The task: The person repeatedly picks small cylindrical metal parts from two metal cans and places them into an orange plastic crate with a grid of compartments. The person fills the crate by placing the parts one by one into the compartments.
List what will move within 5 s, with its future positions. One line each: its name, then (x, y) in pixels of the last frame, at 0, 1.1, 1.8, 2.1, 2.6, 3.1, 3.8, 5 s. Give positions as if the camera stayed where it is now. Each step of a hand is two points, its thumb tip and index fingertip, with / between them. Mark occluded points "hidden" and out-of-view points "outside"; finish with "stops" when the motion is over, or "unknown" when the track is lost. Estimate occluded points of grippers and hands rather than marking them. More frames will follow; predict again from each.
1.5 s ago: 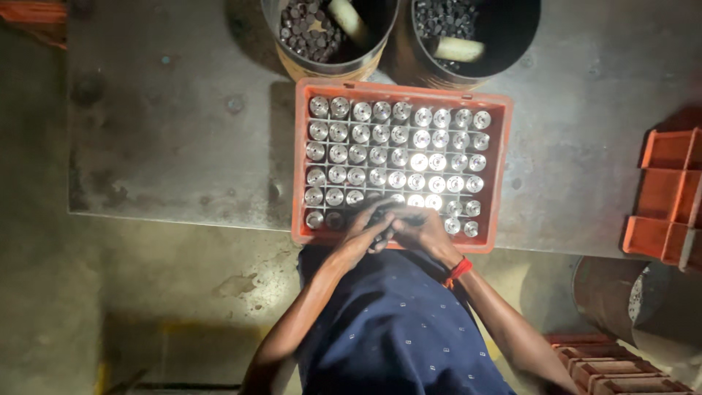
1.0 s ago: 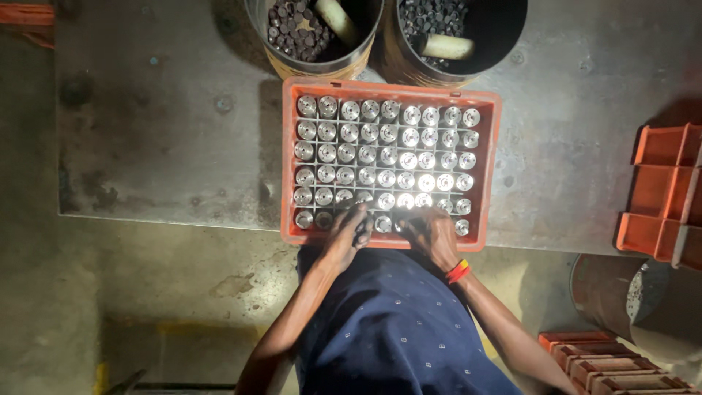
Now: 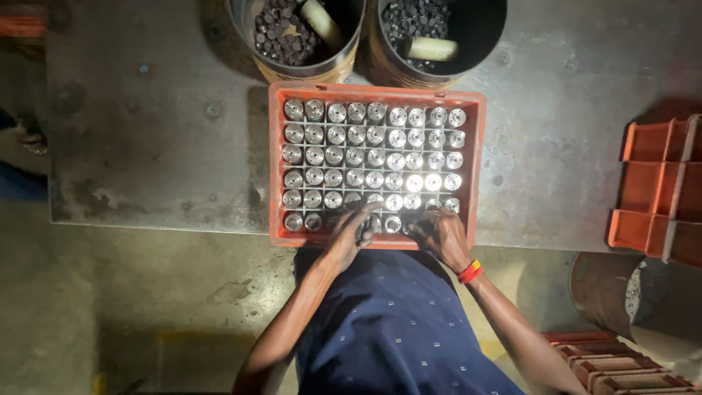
handful of small dark metal parts: (363, 228) (377, 228) (372, 228) (371, 228) (346, 229) (292, 230) (306, 211) hidden
left hand: (366, 213)/(379, 206) (385, 209)/(386, 214) (373, 204)/(377, 212) (376, 204)/(378, 210) (350, 213)/(351, 216) (279, 212)/(287, 209) (292, 200)/(303, 196) (289, 193)/(303, 185)
right hand: (409, 227)/(419, 222) (429, 217)/(434, 210) (453, 242)/(451, 226) (449, 227)/(452, 218) (358, 215)/(355, 206) (317, 196)/(318, 192) (329, 183)/(326, 174) (320, 146)/(324, 138)

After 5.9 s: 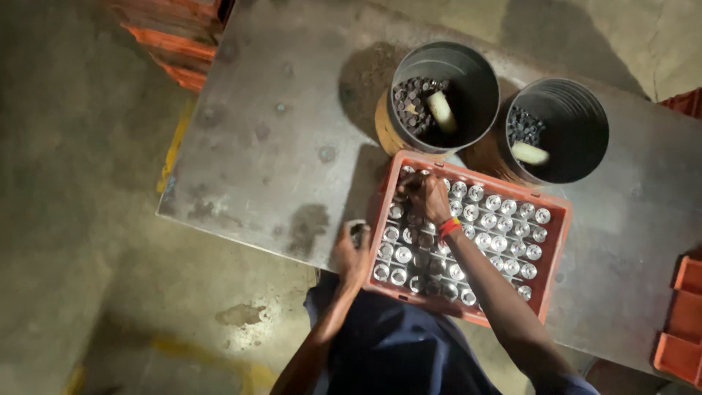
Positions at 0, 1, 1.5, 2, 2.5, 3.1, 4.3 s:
handful of small dark metal parts: hidden hidden (421, 93) (395, 245) (389, 256) (377, 256) (377, 270)
left hand: (367, 226)/(360, 221) (380, 222)/(365, 212) (363, 210)/(349, 197) (379, 233)/(387, 228) (381, 233)/(385, 232) (366, 234)/(376, 245) (374, 247)/(381, 250)
right hand: (402, 188)/(402, 184) (398, 125)/(399, 120) (414, 73)/(413, 72) (411, 216)/(400, 215) (419, 188)/(430, 175) (399, 171)/(405, 167) (402, 249)/(401, 242)

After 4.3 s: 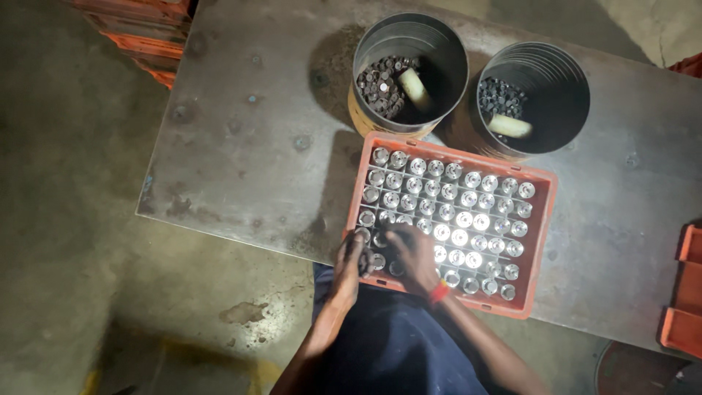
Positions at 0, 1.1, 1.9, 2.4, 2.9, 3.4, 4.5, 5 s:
handful of small dark metal parts: (364, 259) (391, 265) (390, 261) (388, 259) (400, 261) (396, 260) (396, 262) (409, 271)
left hand: (359, 236)/(367, 238) (388, 236)/(381, 225) (393, 241)/(400, 234) (386, 241)/(395, 246) (408, 245)/(416, 235) (397, 234)/(404, 241) (402, 241)/(415, 242) (424, 255)/(421, 260)
right hand: (387, 237)/(387, 229) (397, 260)/(399, 248) (419, 241)/(418, 232) (437, 257)/(440, 250) (426, 254)/(423, 246) (447, 258)/(454, 250) (459, 252)/(464, 247) (461, 273)/(470, 262)

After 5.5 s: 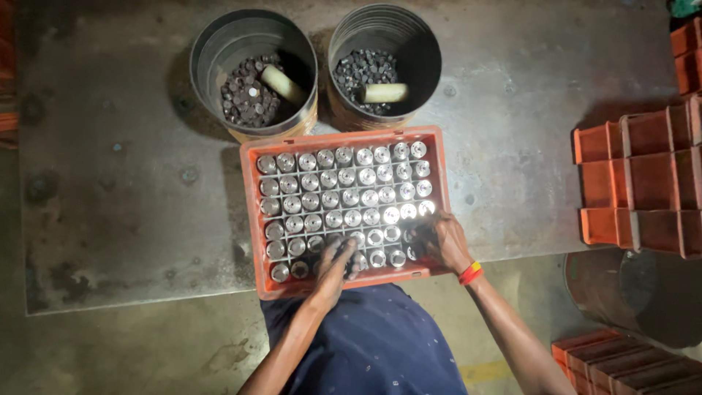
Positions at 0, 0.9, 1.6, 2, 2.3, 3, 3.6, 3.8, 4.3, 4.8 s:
handful of small dark metal parts: (351, 264) (346, 276) (282, 271) (275, 259) hidden hidden hidden hidden hidden hidden
handful of small dark metal parts: hidden hidden hidden hidden hidden hidden hidden hidden (267, 110) (273, 139)
left hand: (352, 243)/(356, 243) (344, 255)/(351, 261) (260, 259)/(286, 243) (247, 245)/(286, 229) (279, 236)/(303, 234) (265, 204)/(273, 195) (272, 127)/(274, 112) (272, 136)/(276, 118) (280, 101)/(275, 100) (258, 109)/(271, 118)
right hand: (419, 239)/(417, 227) (430, 228)/(439, 223) (326, 231)/(328, 226) (321, 219)/(329, 216) (308, 258)/(307, 246) (309, 201)/(308, 194) (398, 229)/(401, 221) (394, 225)/(396, 216) (383, 215)/(384, 207) (368, 217)/(366, 208)

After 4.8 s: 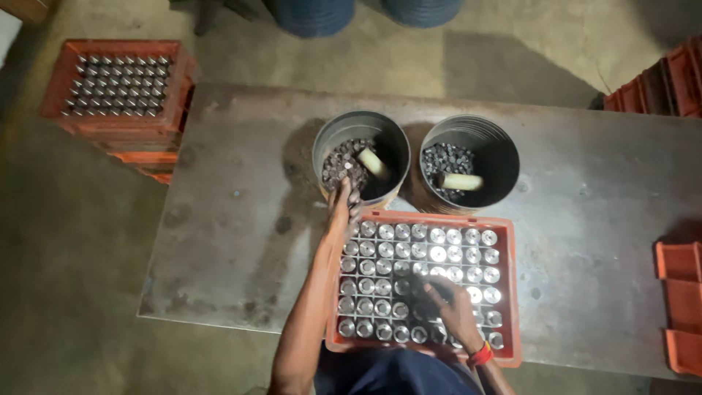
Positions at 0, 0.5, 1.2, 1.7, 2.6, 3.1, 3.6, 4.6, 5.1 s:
handful of small dark metal parts: (353, 202) (369, 295) (348, 297) (365, 296) (365, 300) (358, 312) (383, 312) (387, 316) (386, 318)
left hand: (347, 176)/(355, 184) (363, 266)/(367, 268) (337, 273)/(343, 281) (362, 272)/(369, 276) (366, 280)/(370, 268) (355, 286)/(358, 293) (389, 295)/(383, 285) (387, 290)/(395, 293) (384, 290)/(394, 294)
right hand: (426, 287)/(426, 278) (373, 282)/(368, 289) (384, 255)/(383, 249) (372, 272)/(370, 265) (377, 283)/(370, 273) (397, 295)/(400, 287) (393, 304)/(387, 290) (426, 297)/(425, 284) (420, 286)/(422, 284)

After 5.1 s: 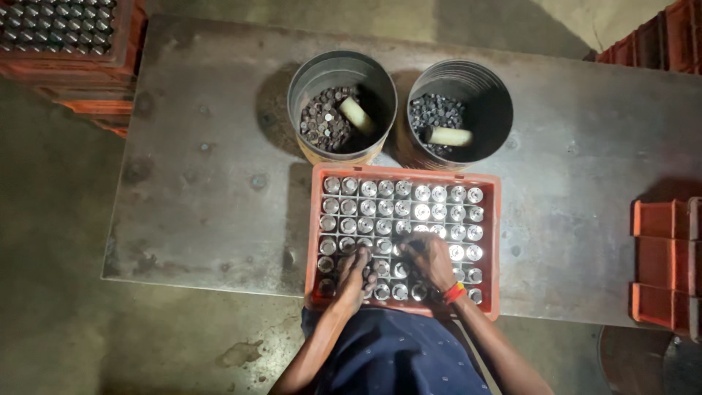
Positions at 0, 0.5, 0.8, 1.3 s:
handful of small dark metal parts: (367, 276) (376, 276) (377, 278) (385, 275)
left hand: (366, 249)/(376, 253) (380, 251)/(385, 259) (381, 253)/(384, 257) (386, 249)/(395, 252)
right hand: (402, 246)/(404, 244) (425, 256)/(429, 249) (417, 250)/(423, 243) (436, 259)/(438, 247)

